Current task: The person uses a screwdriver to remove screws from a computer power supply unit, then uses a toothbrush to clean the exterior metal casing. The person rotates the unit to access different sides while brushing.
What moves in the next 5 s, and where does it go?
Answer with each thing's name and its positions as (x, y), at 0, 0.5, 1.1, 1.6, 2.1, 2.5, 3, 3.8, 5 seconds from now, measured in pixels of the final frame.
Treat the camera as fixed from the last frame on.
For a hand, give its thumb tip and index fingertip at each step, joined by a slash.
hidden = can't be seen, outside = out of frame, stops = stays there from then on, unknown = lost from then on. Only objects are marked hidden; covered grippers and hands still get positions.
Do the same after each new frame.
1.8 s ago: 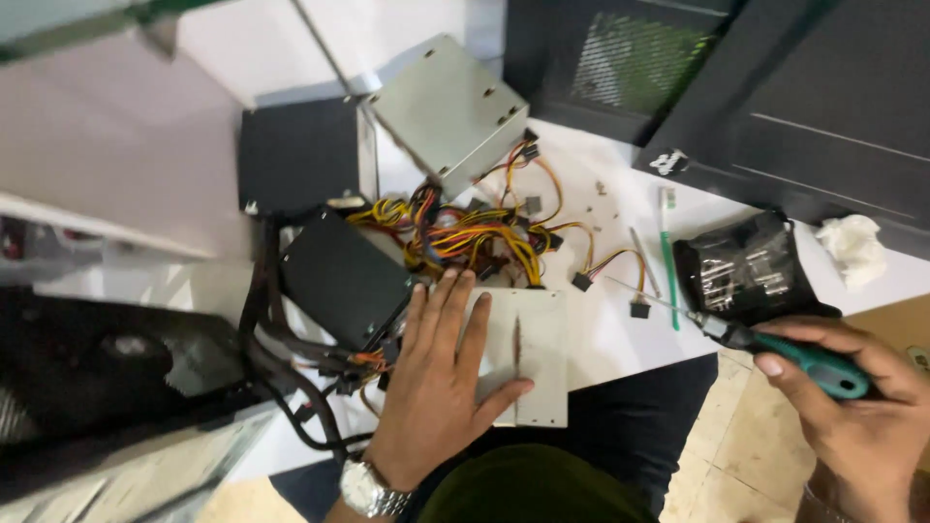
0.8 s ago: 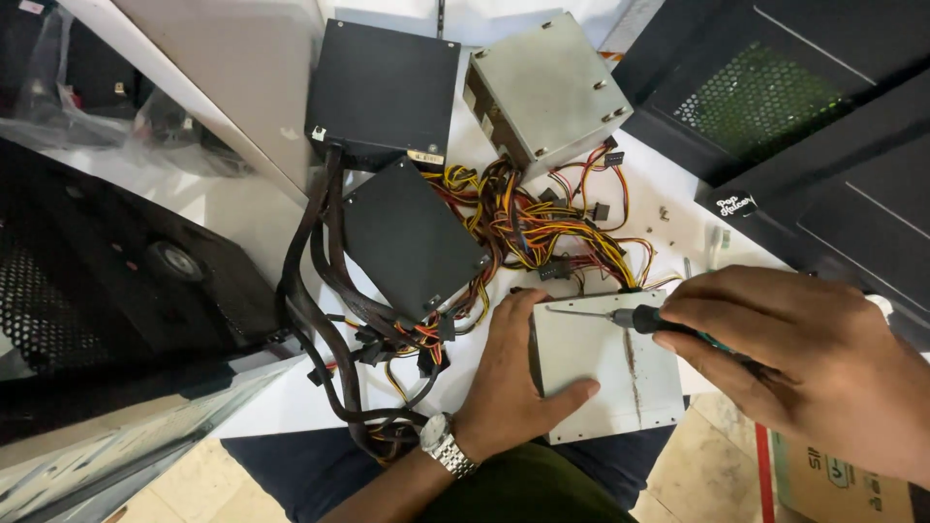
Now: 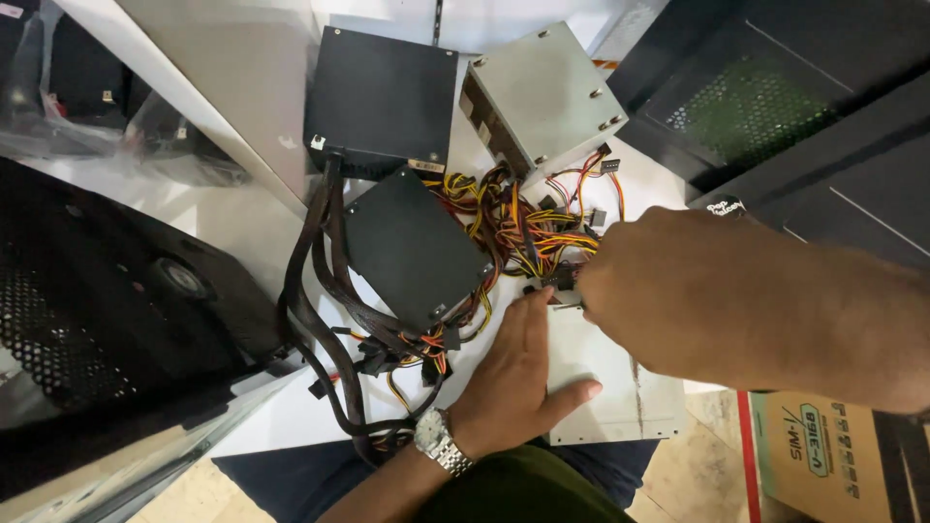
green-handled screwdriver: (570, 279) (569, 300) (569, 324) (585, 311) (602, 298) (616, 287) (597, 262) (598, 279) (652, 328)
grey metal power supply cover: (613, 378) (618, 408) (610, 348) (597, 374) (585, 356) (565, 366) (560, 355) (558, 362) (592, 397)
power supply unit with circuit board and wires: (613, 378) (618, 408) (610, 348) (597, 374) (584, 359) (565, 366) (560, 355) (558, 362) (592, 397)
left hand: (598, 385)/(548, 292) (602, 388)/(549, 289) (588, 349)/(563, 293) (577, 375)/(538, 281) (613, 448)/(576, 306) (596, 473)/(566, 318) (588, 456)/(562, 313) (588, 460)/(565, 318) (560, 361)/(543, 321)
right hand: (663, 309)/(678, 325) (622, 310)/(660, 327) (616, 413)/(625, 392) (671, 311)/(680, 326) (677, 291)/(672, 301) (652, 299)/(658, 292) (659, 275)/(699, 282) (655, 249)/(711, 296) (601, 308)/(591, 257)

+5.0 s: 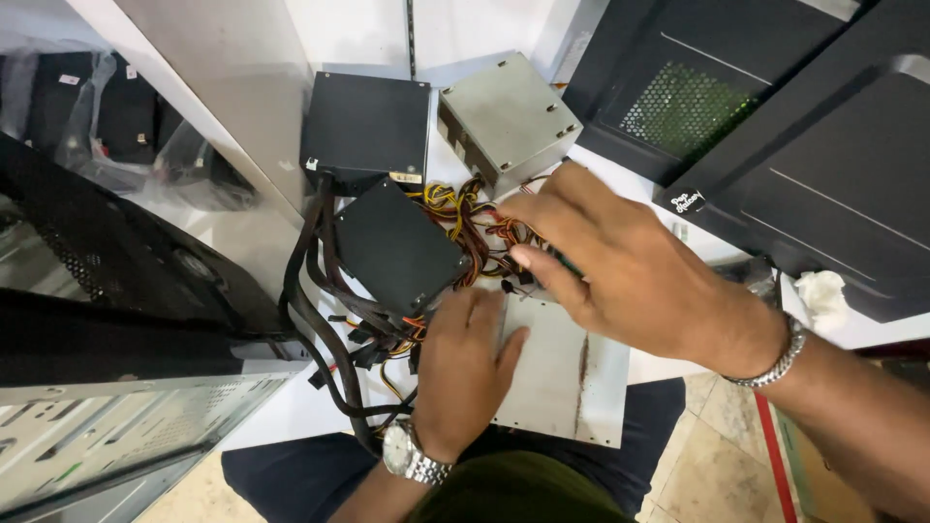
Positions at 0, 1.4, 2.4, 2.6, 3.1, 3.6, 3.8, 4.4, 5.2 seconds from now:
green-handled screwdriver: (559, 261) (607, 188) (619, 136) (621, 149) (752, 132) (881, 252) (903, 266) (790, 273) (794, 262)
left hand: (522, 331)/(502, 293) (581, 284)/(586, 244) (592, 290)/(581, 252) (588, 287)/(562, 255) (524, 295)/(517, 302) (518, 291)/(522, 307) stops
right hand: (518, 250)/(504, 209) (601, 268)/(593, 222) (592, 263)/(597, 232) (579, 283)/(599, 221) (699, 274)/(737, 222) (843, 310)/(890, 302) (806, 331)/(840, 336) (660, 332)/(694, 355) (689, 321)/(699, 337)

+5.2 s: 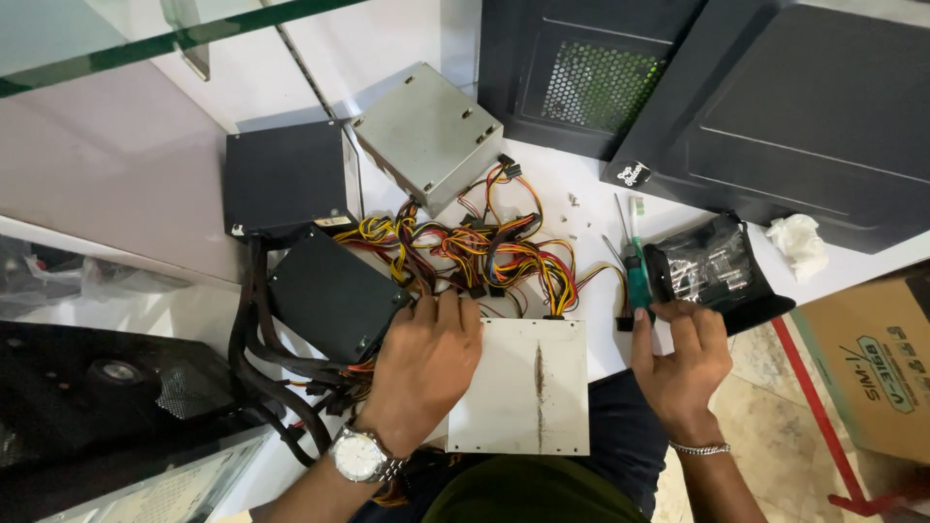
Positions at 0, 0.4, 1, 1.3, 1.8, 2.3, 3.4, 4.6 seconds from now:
green and white toothbrush: (641, 247) (641, 247) (641, 247) (641, 247) (641, 247) (641, 247) hidden (647, 271)
grey metal power supply cover: (519, 385) (519, 385) (519, 385) (525, 385) (517, 374) (495, 355) (639, 283) (421, 325)
power supply unit with circuit board and wires: (519, 385) (519, 385) (519, 385) (525, 385) (516, 374) (494, 362) (506, 409) (506, 409)
left hand: (452, 320)/(459, 332) (453, 321)/(463, 342) (553, 362)/(554, 383) (585, 441)/(555, 350) (500, 455)/(525, 326) (481, 418)/(414, 360) (523, 474)/(400, 379) (427, 353)/(406, 312)
right hand: (646, 307)/(659, 322) (646, 311)/(656, 327) (562, 379)/(565, 360) (586, 261)/(588, 263) (589, 242)/(590, 218) (572, 404)/(513, 353) (631, 244)/(643, 153) (637, 320)/(651, 307)

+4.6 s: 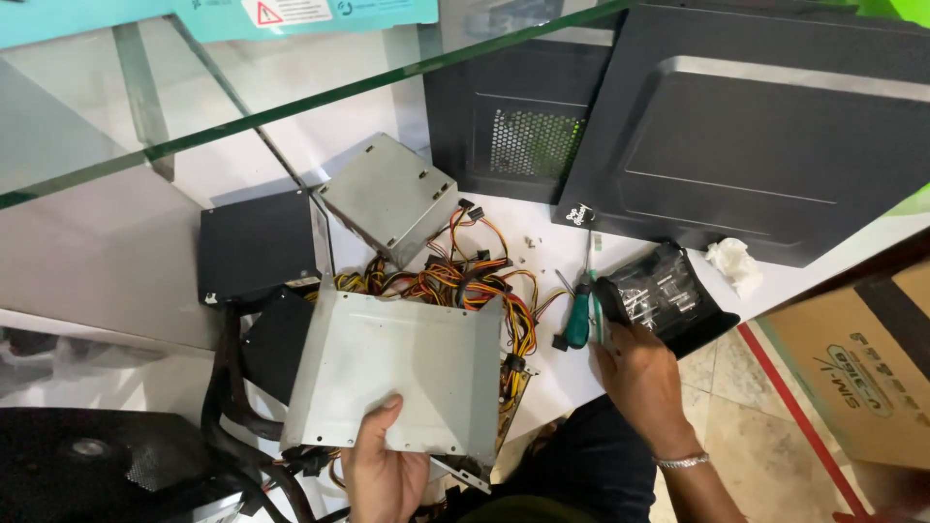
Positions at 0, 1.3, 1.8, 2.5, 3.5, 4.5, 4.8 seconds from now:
green and white toothbrush: (597, 302) (551, 344) (547, 320) (457, 396) (467, 381) (503, 376) (518, 352)
grey metal power supply cover: (395, 375) (440, 353) (437, 377) (396, 358) (451, 365) (419, 364) (412, 366)
left hand: (397, 401)/(376, 363) (445, 470)/(419, 361) (373, 439)/(377, 331) (275, 402)/(346, 325) (367, 410)/(406, 348) (342, 421)/(347, 420) (325, 399)/(339, 390)
right hand: (599, 349)/(610, 335) (505, 396)/(510, 372) (527, 372)/(524, 316) (480, 386)/(500, 342) (512, 403)/(499, 379) (550, 403)/(509, 388) (568, 400)/(540, 396)

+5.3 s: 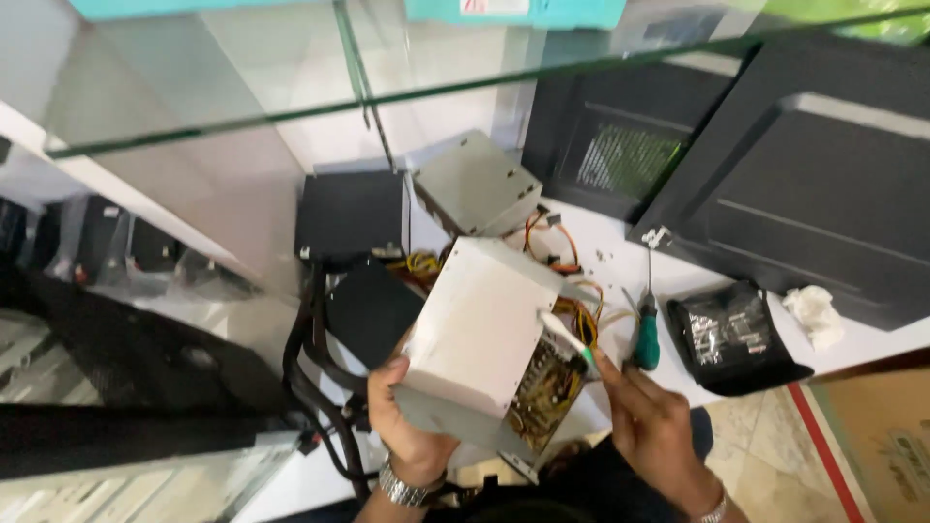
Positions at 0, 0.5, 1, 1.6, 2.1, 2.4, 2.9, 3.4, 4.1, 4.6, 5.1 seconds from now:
green and white toothbrush: (581, 349) (589, 329) (597, 306) (565, 362) (541, 390) (527, 407) (526, 425) (530, 439) (517, 400) (519, 371) (532, 372)
grey metal power supply cover: (480, 337) (505, 349) (532, 343) (556, 321) (546, 325) (535, 326) (517, 325) (475, 318) (503, 347) (533, 329) (537, 364)
left hand: (397, 357)/(431, 312) (431, 360)/(442, 351) (475, 388)/(526, 337) (490, 346)/(496, 307) (472, 354)/(478, 322) (453, 354)/(460, 321) (431, 355)/(447, 324) (400, 364)/(417, 348) (441, 344)/(464, 335) (453, 339)/(482, 333) (470, 371)/(484, 353)
right hand: (617, 409)/(602, 416) (604, 373)/(607, 326) (615, 330)/(611, 304) (597, 401)/(575, 376) (580, 411)/(572, 409) (591, 423)/(579, 437) (588, 419)/(593, 408) (576, 431)/(599, 456) (584, 389)/(539, 389) (577, 380)/(546, 366) (598, 380)/(557, 362)

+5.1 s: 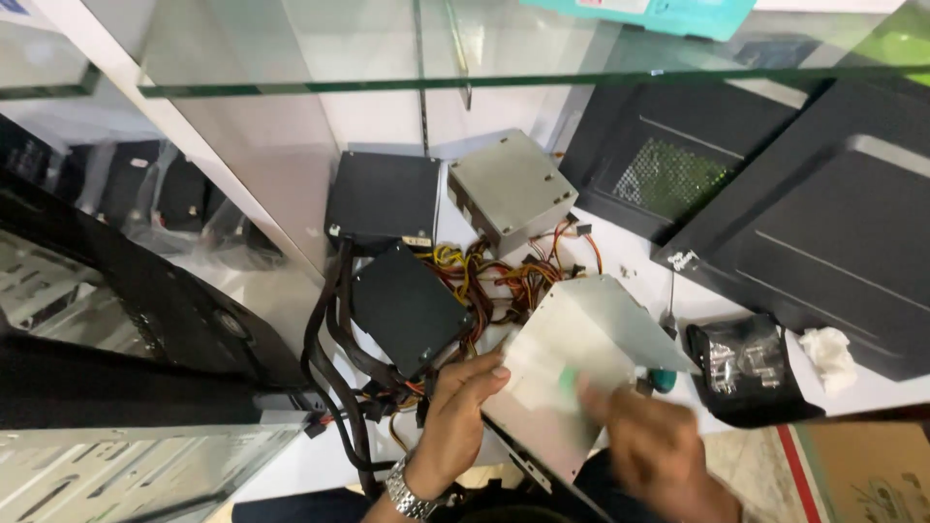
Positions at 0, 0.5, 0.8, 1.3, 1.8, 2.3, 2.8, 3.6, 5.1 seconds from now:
green and white toothbrush: (567, 378) (551, 389) (524, 426) (545, 388) (574, 371) (561, 338) (521, 363) (533, 294) (563, 289)
grey metal power supply cover: (567, 370) (541, 366) (563, 379) (519, 353) (495, 352) (487, 340) (467, 324) (469, 300) (475, 317)
left hand: (501, 370)/(511, 353) (442, 343)/(524, 323) (452, 347)/(555, 346) (445, 379)/(500, 321) (419, 373)/(467, 323) (395, 355)/(445, 348) (360, 365)/(449, 314) (390, 306)/(454, 273) (421, 346)/(457, 317)
right hand: (632, 394)/(596, 371) (600, 421)/(570, 392) (587, 453)/(550, 421) (593, 408)/(562, 391) (597, 420)/(603, 435) (595, 397)/(564, 368) (556, 397)/(530, 374) (578, 326)/(546, 306) (608, 316)/(575, 298)

